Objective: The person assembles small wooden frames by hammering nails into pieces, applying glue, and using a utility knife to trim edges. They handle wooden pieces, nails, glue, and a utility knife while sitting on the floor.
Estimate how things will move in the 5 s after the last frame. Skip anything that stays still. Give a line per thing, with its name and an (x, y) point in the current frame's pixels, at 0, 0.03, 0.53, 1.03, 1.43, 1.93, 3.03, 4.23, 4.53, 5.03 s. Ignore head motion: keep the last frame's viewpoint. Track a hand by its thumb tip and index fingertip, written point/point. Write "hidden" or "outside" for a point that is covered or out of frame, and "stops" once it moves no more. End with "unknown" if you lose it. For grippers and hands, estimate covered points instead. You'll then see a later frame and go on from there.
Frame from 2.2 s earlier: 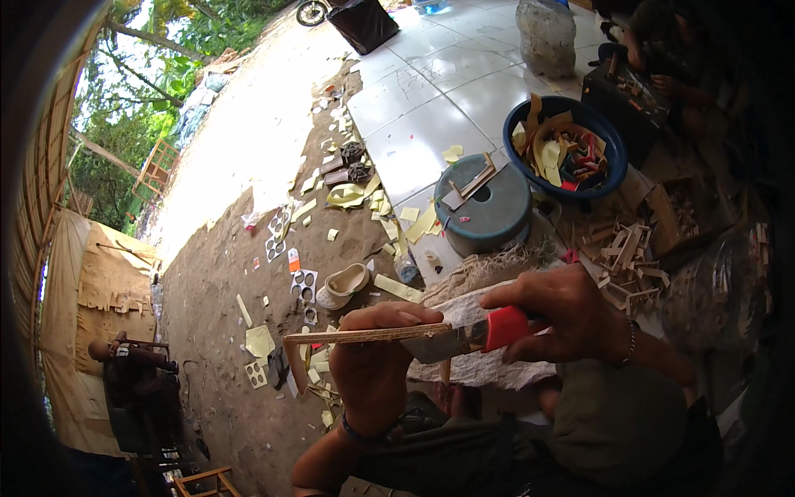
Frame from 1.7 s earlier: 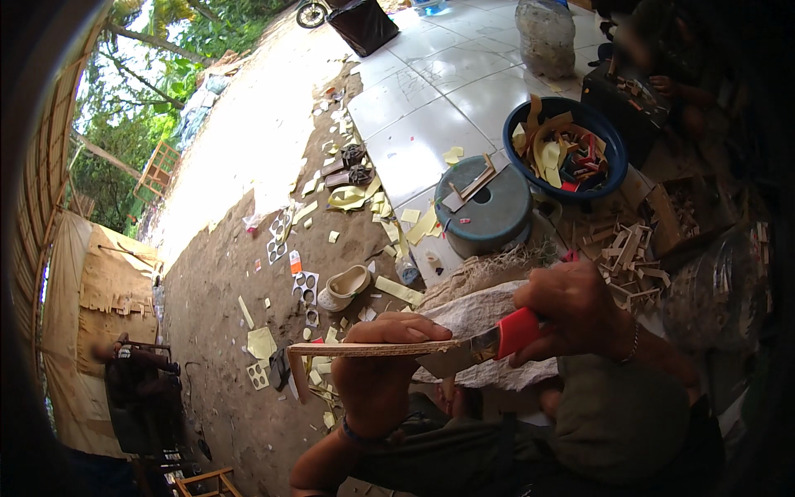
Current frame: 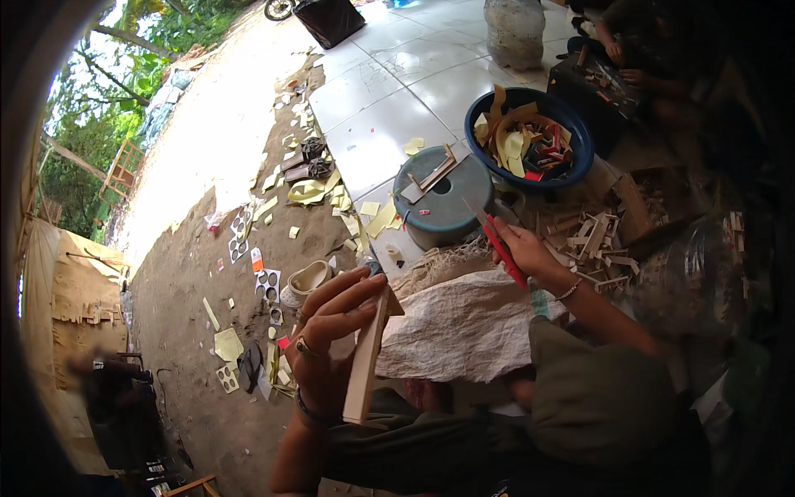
small wooden frame: (369, 352) (360, 348) (363, 319) (396, 301) (393, 310) (410, 314) (380, 311) (378, 305) (378, 307) (378, 311)
red utility knife: (499, 245) (501, 247) (501, 268) (453, 213) (458, 208) stops
left hand: (392, 322)/(370, 311) (392, 316)/(368, 304) (392, 296)/(379, 277) (409, 283)/(414, 263) (388, 299)/(395, 270) (393, 316)/(402, 292) (372, 313)/(368, 305) stops
right hand: (501, 214)/(490, 235) (497, 216)/(489, 238) (493, 254)/(496, 267) (461, 221)/(453, 207) (479, 202)/(475, 189) (548, 144)/(546, 138) (492, 166)/(499, 156) (541, 144)/(551, 131) (498, 160)/(500, 149) (512, 153)/(518, 152)

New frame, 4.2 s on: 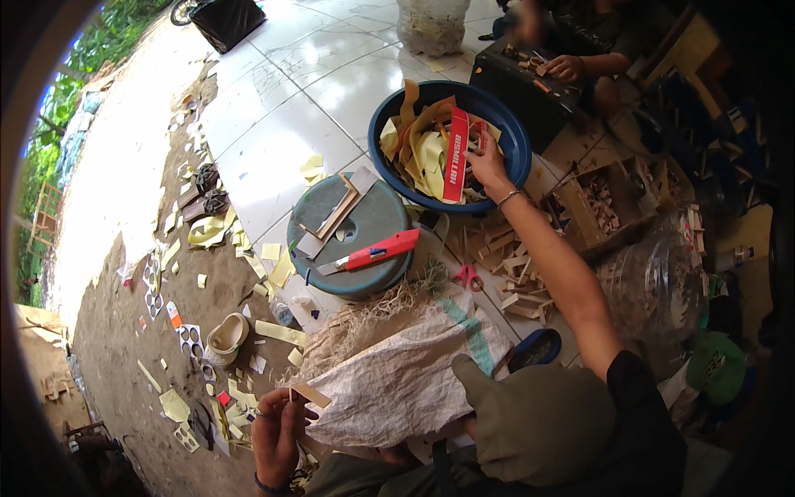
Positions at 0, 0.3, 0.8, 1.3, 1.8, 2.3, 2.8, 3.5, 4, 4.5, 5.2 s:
small wooden frame: (298, 395) (300, 397) (301, 399) (302, 400) (306, 400) (310, 405) (314, 409) stops
yellow sticker strip with black lettering: hidden hidden (431, 147) (482, 118) (498, 126) (496, 151) stops
left hand: (292, 405)/(293, 392) (294, 406)/(296, 394) (295, 407)/(295, 395) (295, 408)/(296, 394) (302, 410)/(302, 397) (303, 417)/(302, 402) (307, 420)/(307, 406) stops
right hand: (464, 146)/(476, 129) (413, 173)/(415, 158) (429, 162)/(436, 156) (490, 131)/(487, 127) (499, 126)/(505, 121) (414, 146)/(403, 124) (449, 144)/(442, 142) (397, 155)/(405, 126) (413, 157)/(420, 136) (429, 145)/(425, 125) (427, 135)/(434, 138)

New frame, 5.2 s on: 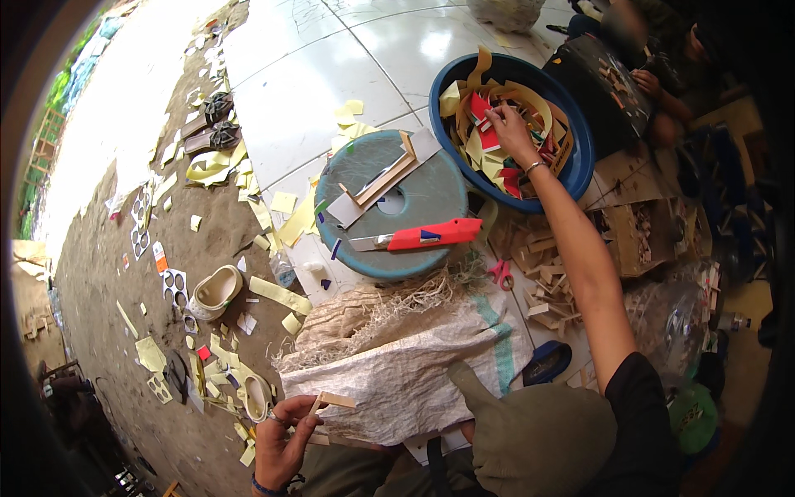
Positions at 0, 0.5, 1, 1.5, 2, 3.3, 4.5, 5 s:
red sticker strip with white edge: (482, 121) hidden hidden hidden (502, 122) stops
green sticker strip: hidden hidden hidden hidden hidden (487, 116) (529, 109) (529, 109)
left hand: (312, 418)/(311, 401) (308, 418)/(307, 401) (309, 420)/(309, 402) (309, 419)/(309, 402) (310, 413)/(307, 395) (308, 414)/(306, 397) (307, 411)/(304, 394) (314, 401)/(312, 382)
right hand: (487, 110)/(491, 114) (466, 120)/(470, 112) (455, 91)/(444, 83) (441, 121)/(445, 107) (486, 141)/(471, 123) (477, 113)/(484, 104) (475, 171)/(494, 188) (491, 177)/(494, 181)

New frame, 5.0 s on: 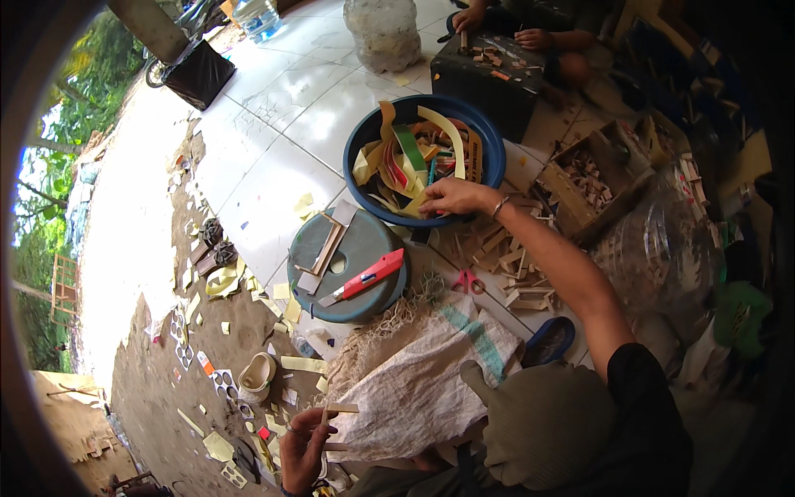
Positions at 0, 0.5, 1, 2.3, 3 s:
pale yellow paper strip: (414, 205) (395, 149) (377, 181) stops
bunch of colored sticker strips: hidden hidden hidden (411, 154) (435, 130)
right hand: (417, 208)/(428, 209) (434, 162)/(420, 149) (445, 153)/(460, 145) (415, 162)/(417, 158) (447, 134)/(452, 127)

